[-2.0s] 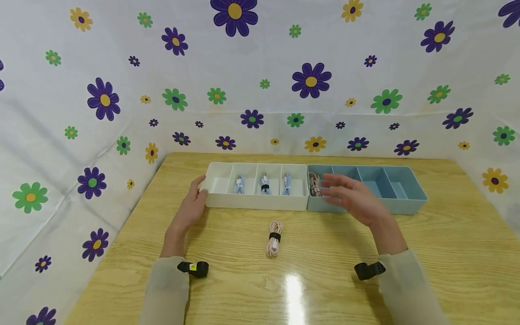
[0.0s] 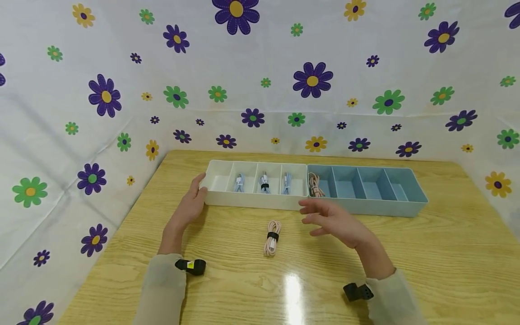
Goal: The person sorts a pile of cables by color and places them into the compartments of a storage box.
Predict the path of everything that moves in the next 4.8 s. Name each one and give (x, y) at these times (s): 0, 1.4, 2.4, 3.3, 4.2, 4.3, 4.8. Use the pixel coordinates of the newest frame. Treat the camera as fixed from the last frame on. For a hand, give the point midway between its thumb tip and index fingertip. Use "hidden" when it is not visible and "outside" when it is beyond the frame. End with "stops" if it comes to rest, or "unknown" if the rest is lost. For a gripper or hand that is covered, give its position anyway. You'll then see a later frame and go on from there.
coiled pink cable with black strap: (273, 237) (273, 237) (271, 238) (269, 236) (272, 225) (274, 224) (285, 213)
right hand: (291, 207) (266, 226) (259, 227) (259, 227) (261, 217) (264, 217) (276, 207)

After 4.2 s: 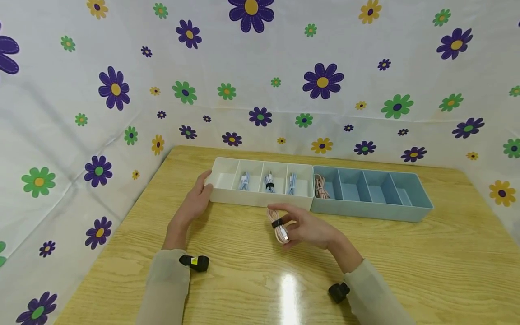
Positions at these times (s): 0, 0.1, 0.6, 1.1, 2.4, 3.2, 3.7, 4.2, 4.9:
coiled pink cable with black strap: (278, 225) (280, 224) (291, 214) (319, 193) (352, 178) (347, 184) (346, 186) (346, 188) (345, 192)
right hand: (267, 216) (269, 216) (282, 207) (305, 189) (337, 170) (332, 177) (334, 166) stops

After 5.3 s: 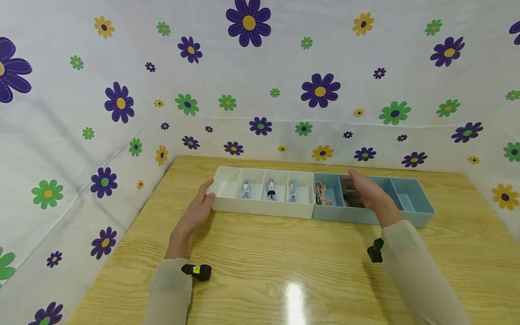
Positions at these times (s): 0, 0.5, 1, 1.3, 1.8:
right hand: (332, 174) (337, 165) (359, 169) (362, 176) (357, 181)

